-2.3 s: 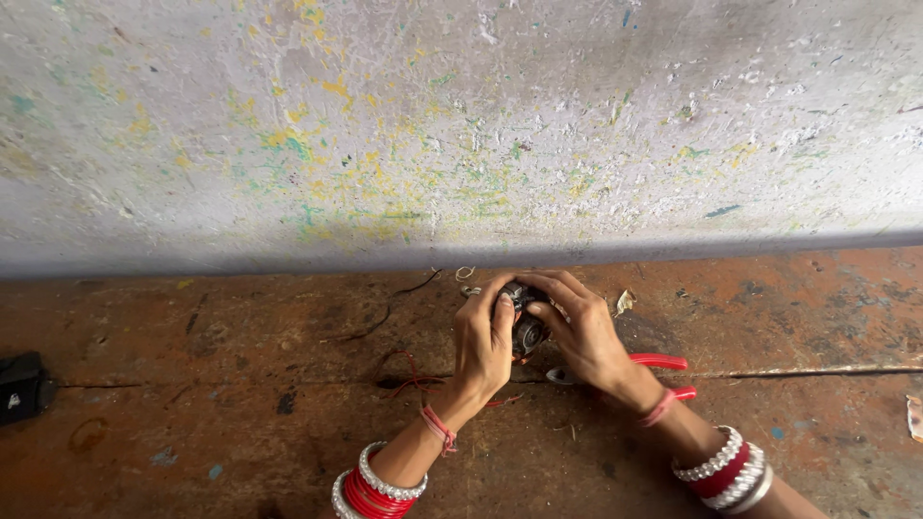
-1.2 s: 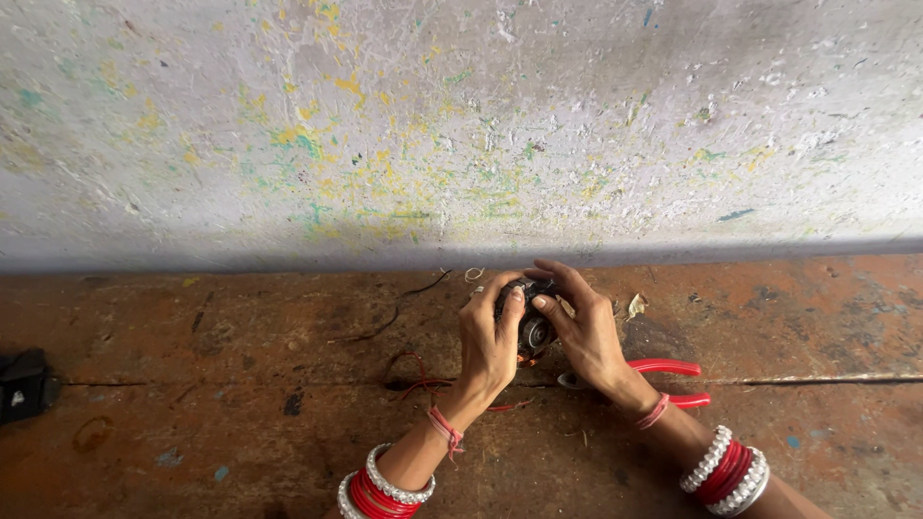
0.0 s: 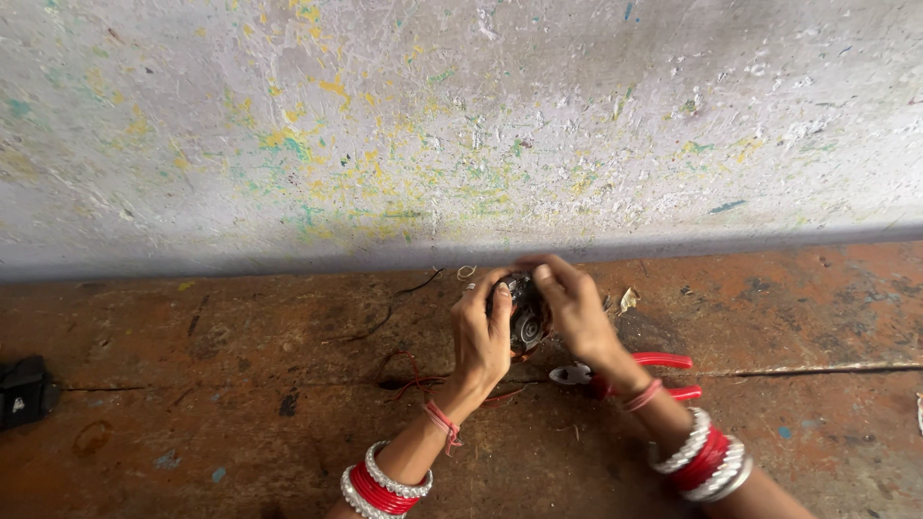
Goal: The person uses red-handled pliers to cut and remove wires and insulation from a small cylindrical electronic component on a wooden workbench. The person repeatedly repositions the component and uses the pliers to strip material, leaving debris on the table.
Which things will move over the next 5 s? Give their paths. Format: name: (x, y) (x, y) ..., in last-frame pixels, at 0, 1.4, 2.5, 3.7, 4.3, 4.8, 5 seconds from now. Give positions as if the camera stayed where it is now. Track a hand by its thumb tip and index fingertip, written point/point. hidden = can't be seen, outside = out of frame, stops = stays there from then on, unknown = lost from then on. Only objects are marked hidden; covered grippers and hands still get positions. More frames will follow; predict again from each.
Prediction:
red-handled pliers: (609, 378) (613, 382) (589, 349) (594, 370) (594, 378) (596, 340) (609, 327)
left hand: (503, 284)/(515, 277) (506, 287)/(514, 275) (507, 296)/(510, 291) (520, 315)/(518, 298) (528, 326)/(524, 308) (511, 310)/(519, 302) (516, 307)/(517, 297)
right hand: (541, 269)/(523, 262) (662, 413)/(634, 354) (605, 369)/(619, 391) (609, 379)/(610, 400) (592, 420)/(593, 413) (597, 384)/(593, 356) (601, 359)/(624, 347)

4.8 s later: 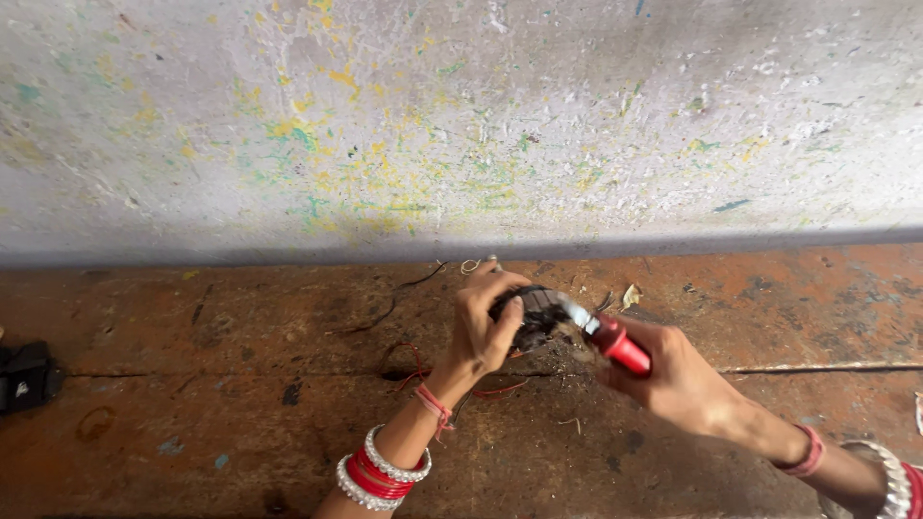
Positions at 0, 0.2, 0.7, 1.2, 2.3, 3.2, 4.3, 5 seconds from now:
small cylindrical motor stator: (531, 316) (536, 316) (536, 317) (537, 315) (552, 302) (549, 308) stops
red-handled pliers: (609, 336) (621, 323) (625, 361) (625, 361) (625, 361) (625, 361) (684, 317) (658, 270)
left hand: (524, 303)/(531, 296) (529, 301)/(529, 291) (534, 299)/(531, 288) (542, 294)/(537, 287) (556, 307)/(540, 263) (553, 290)/(544, 260) (572, 362)/(522, 255) (560, 363)/(531, 263)
right hand: (608, 379)/(604, 351) (612, 355)/(635, 343) (592, 350)/(597, 303) (564, 323)/(566, 298) (571, 330)/(581, 289) (598, 312)/(586, 299) (682, 344)/(682, 339) (679, 251)/(633, 206)

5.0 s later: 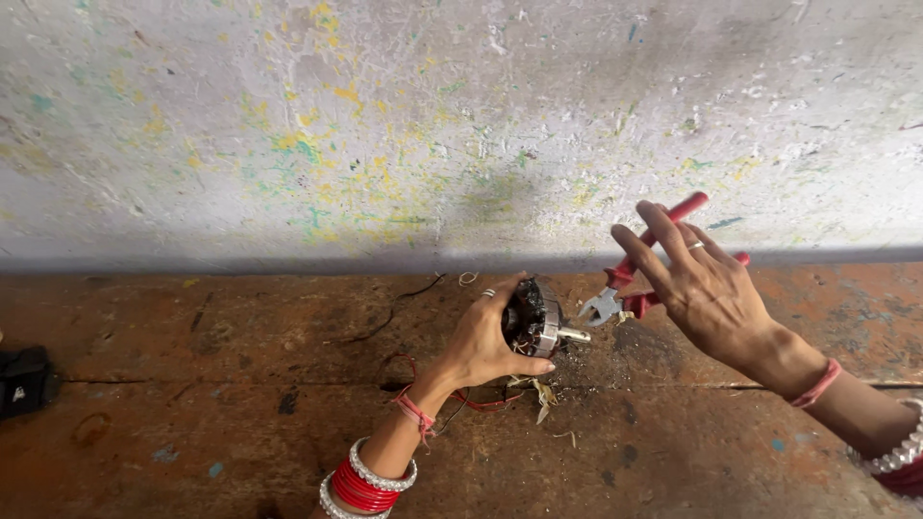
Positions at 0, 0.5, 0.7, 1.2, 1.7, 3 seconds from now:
red-handled pliers: (639, 284) (593, 259) (585, 252) (575, 249) (610, 269) (614, 293)
left hand: (546, 374)/(520, 275) (552, 381)/(522, 275) (555, 382)/(523, 274) (548, 384)/(526, 273) (553, 391)/(546, 276) (549, 372)/(532, 270)
right hand: (662, 266)/(617, 221) (633, 238)/(551, 214) (624, 233)/(529, 218) (633, 223)/(507, 243) (625, 251)/(550, 252) (610, 294)/(622, 285)

